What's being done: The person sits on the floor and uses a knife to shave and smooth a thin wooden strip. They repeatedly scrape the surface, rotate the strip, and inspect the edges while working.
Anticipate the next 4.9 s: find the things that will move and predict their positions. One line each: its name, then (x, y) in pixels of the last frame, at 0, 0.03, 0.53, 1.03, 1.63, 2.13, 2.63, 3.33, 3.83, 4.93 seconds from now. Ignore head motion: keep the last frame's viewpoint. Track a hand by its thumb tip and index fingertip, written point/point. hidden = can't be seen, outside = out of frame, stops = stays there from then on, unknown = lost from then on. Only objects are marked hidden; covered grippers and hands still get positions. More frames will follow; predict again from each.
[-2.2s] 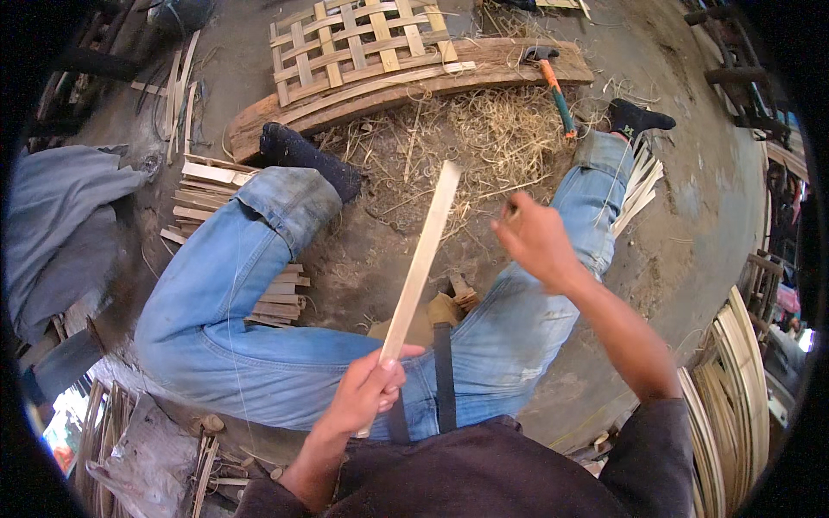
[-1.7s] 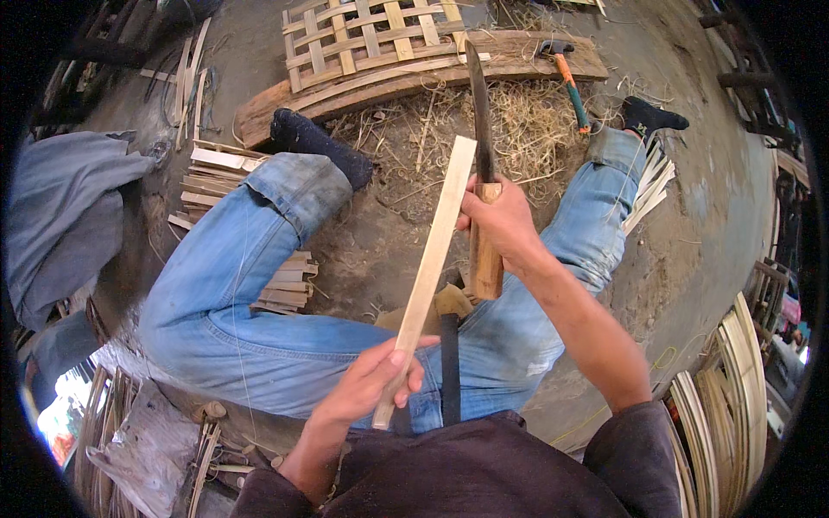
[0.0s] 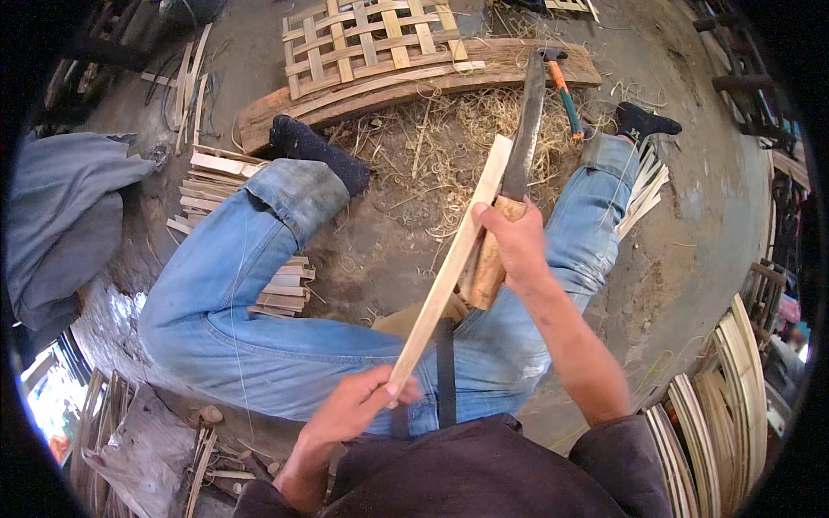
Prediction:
large knife with wooden handle: (516, 179) (517, 180) (498, 169) (441, 255) (486, 178) (475, 179) (484, 200) (493, 167) (420, 332) (481, 234)
thin pale bamboo strip: (452, 265) (451, 263) (411, 248) (417, 262) (424, 271) (413, 265) (404, 268) (395, 271) (401, 283) (422, 251)
left hand: (391, 377)/(405, 374) (394, 373)/(408, 367) (388, 338)/(412, 339) (389, 352)/(406, 351) (391, 358)/(412, 359) (391, 350)/(388, 321) (381, 357)/(375, 321) (380, 349)/(389, 331) (371, 336)/(375, 343) (386, 343)/(397, 365)
right hand: (477, 205)/(485, 198) (472, 207)/(481, 199) (500, 252)/(517, 229) (501, 282)/(502, 272) (530, 215)/(534, 206) (504, 239)/(512, 235) (523, 244)/(529, 232) (522, 231)/(523, 224) (476, 338)/(474, 325) (516, 300)/(518, 286)

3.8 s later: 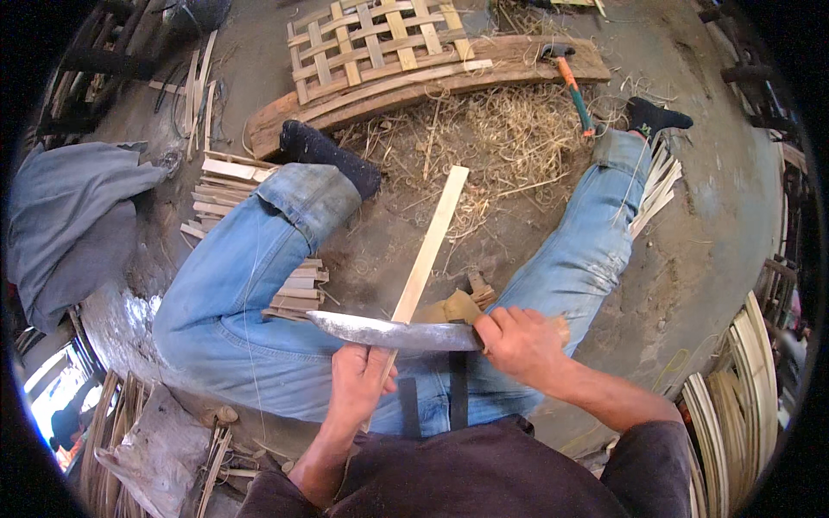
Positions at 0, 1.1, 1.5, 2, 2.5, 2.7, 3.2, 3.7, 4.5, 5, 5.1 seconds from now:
large knife with wooden handle: (434, 337) (495, 238) (534, 198) (462, 314) (486, 256) (482, 266) (475, 259) (516, 189) (495, 229) (442, 303) (440, 328)
thin pale bamboo strip: (414, 287) (435, 256) (474, 271) (433, 301) (433, 308) (435, 308) (432, 314) (429, 320) (433, 317) (405, 313) (409, 312)
left hand: (385, 341)/(389, 347) (399, 348)/(410, 369) (410, 382)/(422, 395) (411, 342)/(425, 358) (412, 354)/(424, 370) (412, 360)/(424, 374) (412, 359)/(425, 370) (414, 355)/(433, 344) (418, 359)/(435, 352) (410, 350)/(423, 334) (406, 349)/(424, 341)
right hand: (489, 342)/(487, 329) (529, 304)/(531, 290) (497, 235)/(504, 224) (511, 329)/(518, 309) (534, 303)/(540, 291) (541, 285)/(546, 272) (536, 266)/(547, 253) (535, 254)/(538, 246) (538, 256)/(543, 247) (511, 306)/(511, 301) (506, 311)/(505, 306)

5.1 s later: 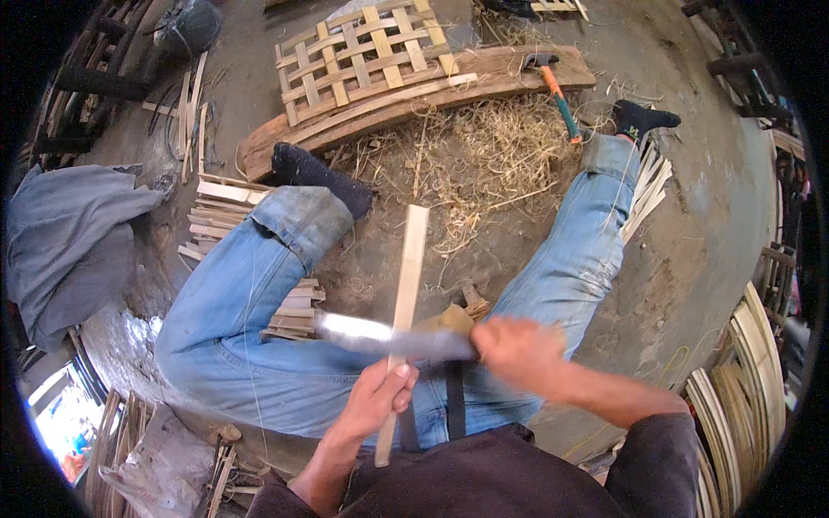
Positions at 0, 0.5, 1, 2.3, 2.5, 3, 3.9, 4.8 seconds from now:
large knife with wooden handle: (434, 344) (427, 359) (470, 257) (441, 313) (445, 278) (485, 242) (495, 241) (633, 260)
thin pale bamboo strip: (403, 330) (399, 336) (410, 347) (406, 361) (406, 360) (405, 362) (425, 331) hidden
left hand: (401, 366)/(419, 358) (392, 362)/(405, 371) (402, 378)/(414, 389) (414, 362)/(430, 365) (414, 361)/(431, 364) (406, 362)/(422, 358) (425, 303)/(441, 306) (426, 244)/(439, 236)
right hand: (497, 324)/(497, 319) (477, 362)/(476, 350) (517, 287)/(523, 277) (501, 313)/(504, 295) (505, 303)/(510, 289) (510, 306)/(515, 290) (500, 286)/(513, 272) (637, 226)/(633, 235)

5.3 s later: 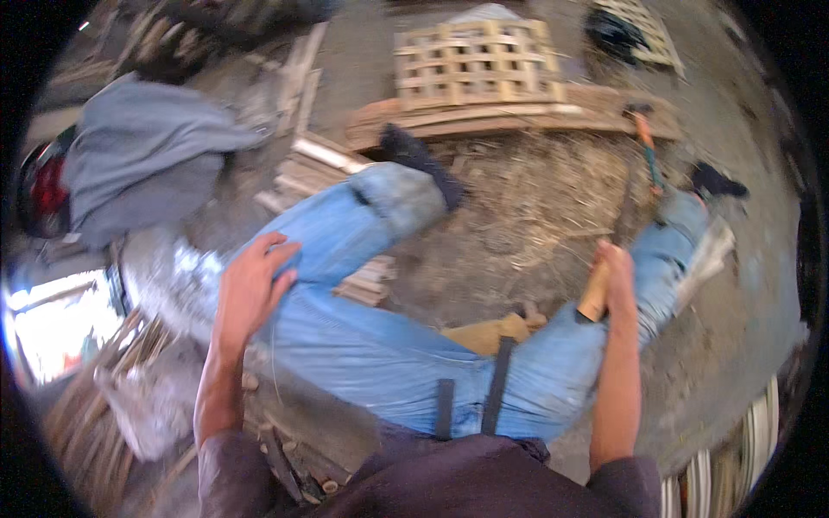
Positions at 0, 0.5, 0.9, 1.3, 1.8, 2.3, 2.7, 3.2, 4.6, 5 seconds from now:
large knife with wooden handle: (614, 243) (617, 245) (627, 249) (622, 247) (616, 243) (545, 251) (577, 251) (592, 249) (541, 211) (528, 202)
pale bamboo strip with node: (330, 157) (330, 157) (331, 164) (317, 144) (341, 56) (433, 107) (470, 142) (523, 140) (566, 159) (553, 150)
left hand: (289, 274)/(291, 243) (282, 196)/(284, 190) (350, 162)/(354, 160) (312, 145)/(319, 141) (339, 43)/(371, 47) (406, 81)/(454, 80) (408, 63)/(462, 60) (461, 81)/(505, 90) (555, 134)/(567, 118) (525, 109)/(534, 99)
right hand: (601, 244)/(598, 260) (606, 244)/(604, 252) (612, 253)/(612, 260) (608, 249)/(608, 259) (601, 248)/(601, 254) (508, 261)/(524, 256) (526, 281)/(544, 267) (566, 253)/(579, 250) (519, 257)/(545, 237) (520, 249)/(539, 233)

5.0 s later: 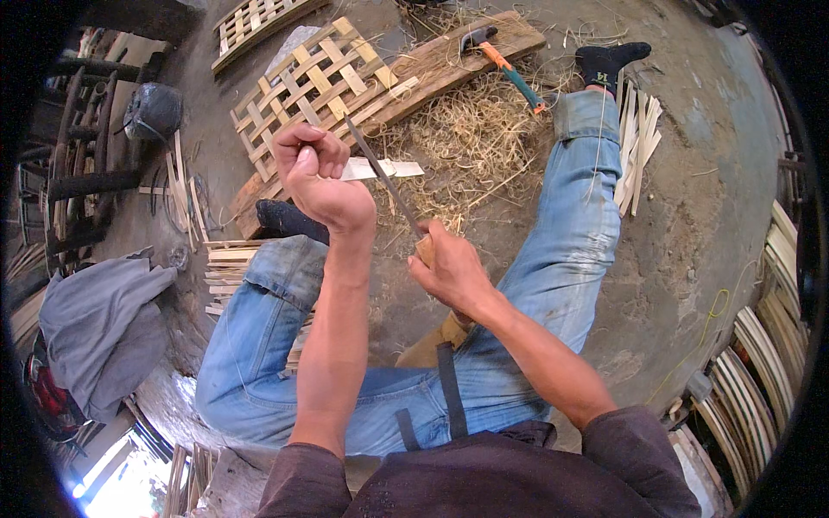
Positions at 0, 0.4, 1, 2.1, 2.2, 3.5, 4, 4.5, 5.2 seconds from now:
large knife with wooden handle: (402, 207) (407, 200) (410, 194) (397, 194) (391, 194) (397, 165) (385, 171) (406, 177) (397, 184)
pale bamboo strip with node: (360, 168) (362, 169) (356, 168) (366, 169) (367, 166) (406, 144) (404, 155) (418, 168) (416, 170)
left hand: (311, 149)/(315, 132) (306, 139)/(322, 128) (275, 145)/(306, 137) (289, 143)/(322, 138) (293, 143)/(326, 141) (317, 103)/(349, 110) (315, 118)/(345, 123) (335, 155)/(358, 153) (326, 165)/(354, 163)
right hand: (415, 257)/(429, 230) (420, 251)/(431, 226) (419, 240)/(431, 221) (407, 240)/(418, 216) (408, 241)/(419, 217) (416, 223)/(428, 198) (410, 233)/(425, 216) (424, 228)/(438, 214) (421, 238)/(433, 217)

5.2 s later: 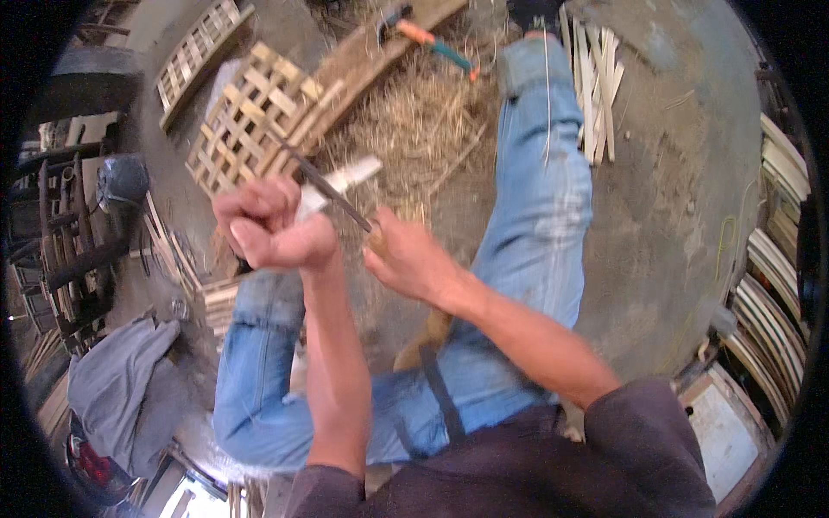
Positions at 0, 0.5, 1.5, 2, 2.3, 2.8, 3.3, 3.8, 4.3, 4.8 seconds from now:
large knife with wooden handle: (337, 198) (354, 190) (347, 200) (345, 201) (341, 204) (340, 199) (345, 200) (322, 203) (326, 206) (338, 224)
pale bamboo strip with node: (317, 194) (319, 195) (319, 188) (312, 193) (311, 207) (305, 205) (312, 202) (302, 215) (298, 222) (294, 244)
left hand: (225, 225)/(261, 207) (223, 220)/(257, 209) (229, 167)/(272, 162) (212, 195)/(250, 184) (215, 210)/(250, 199) (206, 201)/(243, 191) (219, 208)/(257, 193) (212, 234)/(249, 217) (209, 249)/(245, 235) (208, 267)/(241, 251)
right hand: (374, 245)/(382, 221) (383, 242)/(395, 229) (366, 239)/(377, 219) (372, 247)/(384, 229) (366, 251)/(377, 227) (370, 245)/(382, 220) (375, 245)/(382, 222) (364, 252)/(377, 230) (367, 265)/(376, 247) (370, 268)/(384, 250)

